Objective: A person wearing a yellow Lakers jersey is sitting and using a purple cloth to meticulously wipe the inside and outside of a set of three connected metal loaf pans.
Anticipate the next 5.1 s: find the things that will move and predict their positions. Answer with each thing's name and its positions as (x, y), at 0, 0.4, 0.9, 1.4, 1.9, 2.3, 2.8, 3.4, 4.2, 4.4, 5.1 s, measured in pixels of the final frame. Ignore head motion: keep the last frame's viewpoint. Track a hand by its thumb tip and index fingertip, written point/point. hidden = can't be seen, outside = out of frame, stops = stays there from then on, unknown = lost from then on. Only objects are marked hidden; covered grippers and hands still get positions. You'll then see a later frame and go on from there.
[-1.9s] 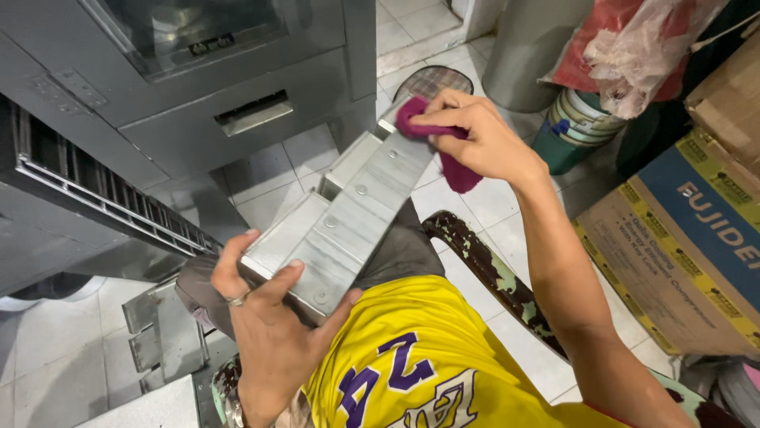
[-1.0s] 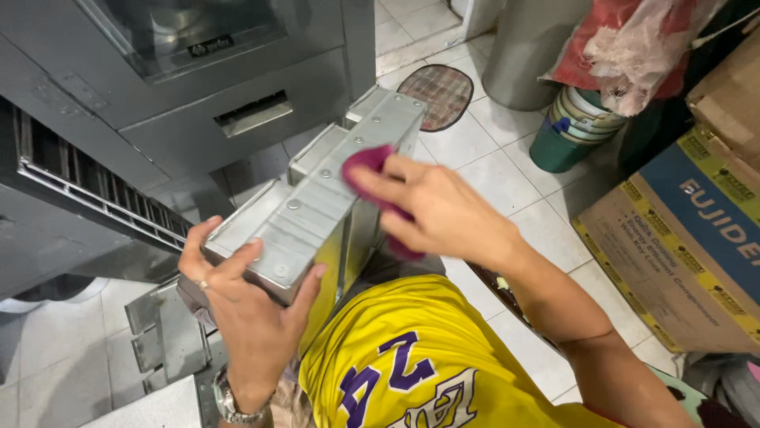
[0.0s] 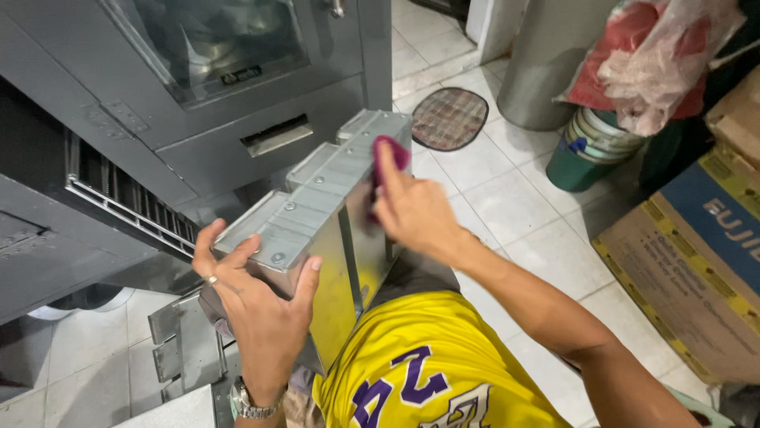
set of three connected metal loaf pans: (327, 226) (325, 225) (325, 224) (326, 230) (333, 233) (333, 229) (340, 234) (311, 226) stops
purple cloth: (388, 170) (387, 181) (349, 205) (393, 170) (386, 192) (363, 210) (400, 176) (381, 196) (381, 240) (390, 217) (414, 233)
left hand: (317, 261)/(229, 239) (312, 271)/(252, 260) (319, 265)/(246, 253) (327, 284)/(267, 253) (330, 289)/(274, 257) (335, 285)/(275, 259) (339, 287)/(280, 260) (282, 252)/(226, 231) (300, 256)/(241, 230) stops
right hand: (381, 199)/(385, 149) (390, 194)/(386, 151) (356, 249)/(336, 204) (400, 187)/(382, 144) (398, 204)/(365, 174) (376, 234)/(341, 204) (407, 184)/(377, 151) (391, 191)/(373, 187) (386, 205)/(363, 206) (411, 180)/(386, 181) (381, 210)/(401, 226)

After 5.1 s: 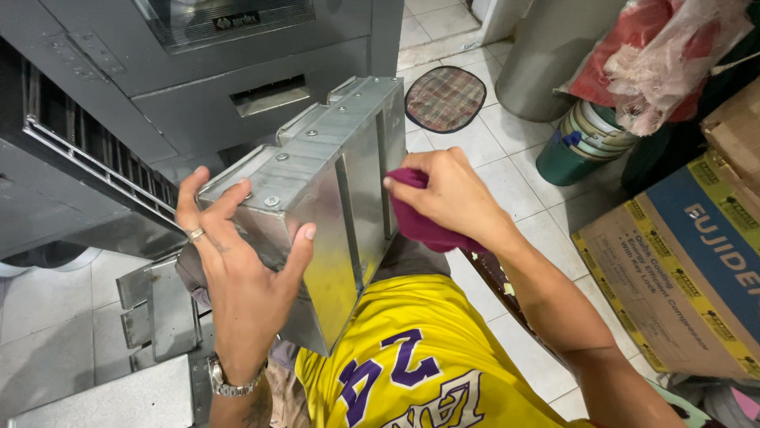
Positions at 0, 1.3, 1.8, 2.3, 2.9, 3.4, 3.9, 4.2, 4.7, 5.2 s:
set of three connected metal loaf pans: (316, 200) (328, 188) (313, 189) (334, 177) (355, 189) (374, 166) (361, 167) (361, 167) (370, 162) (378, 158)
purple cloth: (423, 214) (356, 206) (347, 224) (358, 249) (438, 142) (418, 169) (426, 156) (401, 178) (382, 226) (384, 218)
left hand: (309, 231)/(249, 197) (325, 221)/(261, 189) (319, 226)/(225, 166) (352, 228)/(260, 127) (352, 245)/(306, 94) (332, 230)/(322, 178) (319, 222)/(311, 171) (322, 221)/(313, 174) (334, 220)/(329, 176) (328, 214)/(325, 170)
right hand: (390, 186)/(409, 205) (351, 232)/(343, 175) (345, 262)/(331, 201) (350, 283)/(352, 260) (462, 135)/(451, 129) (424, 157)/(427, 150) (418, 211)/(395, 182) (394, 224)/(369, 209) (380, 286)/(346, 263) (365, 269)/(345, 249)

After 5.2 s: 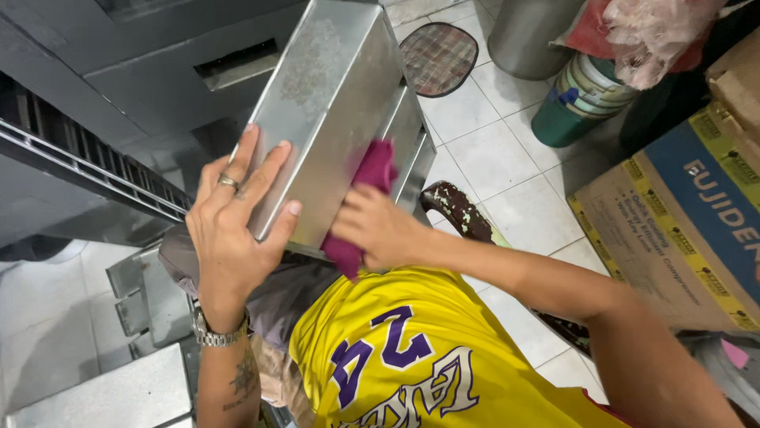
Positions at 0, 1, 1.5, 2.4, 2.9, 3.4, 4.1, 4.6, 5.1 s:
set of three connected metal loaf pans: (347, 137) (354, 141) (344, 145) (319, 149) (333, 148) (332, 147) (333, 141) (325, 149) (324, 147)
purple cloth: (365, 200) (392, 232) (386, 236) (473, 141) (408, 157) (401, 161) (380, 214) (456, 119) (445, 138)
left hand: (295, 203)/(287, 154) (302, 208)/(295, 158) (288, 209)/(280, 159) (249, 197)/(237, 150) (278, 205)/(264, 157) (277, 207)/(266, 157) (279, 203)/(269, 154) (266, 217)/(251, 156) (274, 248)/(252, 183)
right hand: (347, 254)/(325, 235) (396, 257)/(389, 255) (391, 269)/(371, 262) (498, 119)/(500, 123) (411, 129)/(395, 135) (412, 114)/(395, 128) (369, 192)/(360, 198) (480, 98)/(472, 105) (448, 131)/(435, 135)

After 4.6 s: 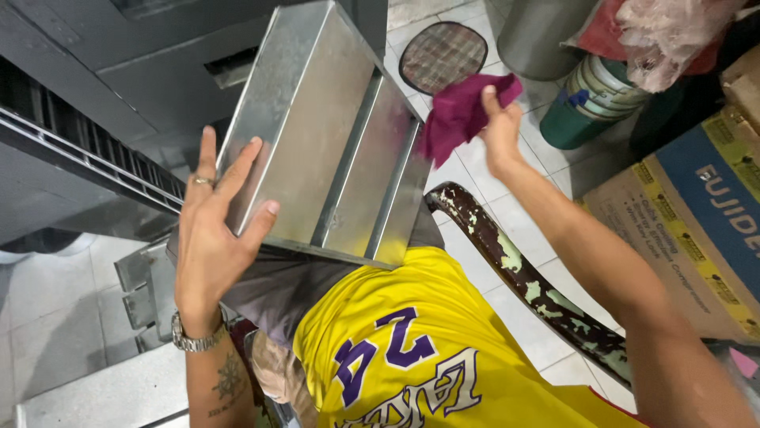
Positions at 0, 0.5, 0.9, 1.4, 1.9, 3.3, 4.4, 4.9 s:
set of three connected metal loaf pans: (330, 143) (329, 141) (373, 167) (308, 183) (289, 185) (261, 159) (248, 132) (248, 132)
purple cloth: (463, 114) (452, 134) (486, 84) (366, 75) (303, 48) (161, 138) (245, 27) (277, 116)
flat rectangular metal lid: (164, 297) (164, 297) (164, 297) (164, 297) (164, 297) (161, 216) (138, 67) (162, 36)
left hand: (271, 210)/(256, 149) (278, 241)/(257, 176) (289, 255)/(320, 217) (309, 327)/(353, 308) (316, 305)/(336, 286) (189, 224)/(157, 220) (115, 92)/(165, 70) (200, 85)/(222, 44)
right hand: (488, 93)/(480, 100) (455, 126)/(442, 130) (490, 84)/(473, 87) (348, 66)/(346, 76) (315, 26)/(311, 30) (170, 136)/(155, 133) (247, 6)/(243, 10) (275, 123)/(266, 117)

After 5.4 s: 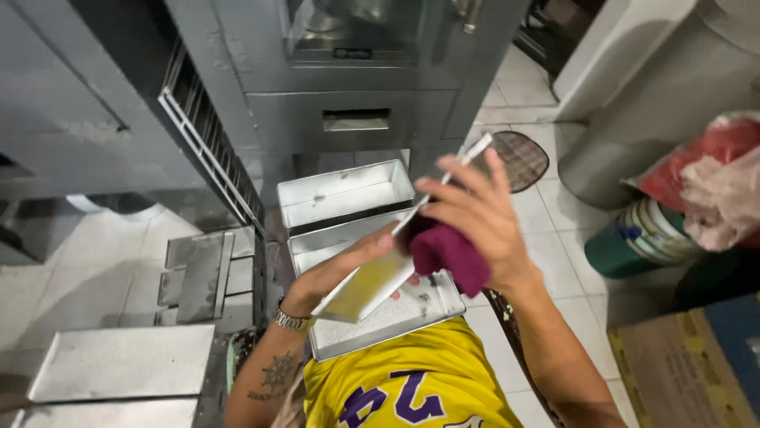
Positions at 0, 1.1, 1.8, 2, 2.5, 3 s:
purple cloth: (449, 254) (412, 194) (343, 271) (343, 273) (338, 291) (349, 300)
flat rectangular metal lid: (398, 238) (206, 189) (145, 220) (145, 220) (130, 243) (130, 250)
left hand: (399, 242)/(433, 229) (311, 266)/(308, 251) (162, 283)/(227, 188) (163, 291)/(240, 190) (148, 331)/(205, 208) (135, 353)/(189, 213)
right hand: (429, 241)/(421, 216) (445, 145)/(448, 142) (336, 298)/(333, 279) (373, 342)/(326, 306) (331, 320)/(319, 309) (351, 339)/(323, 323)

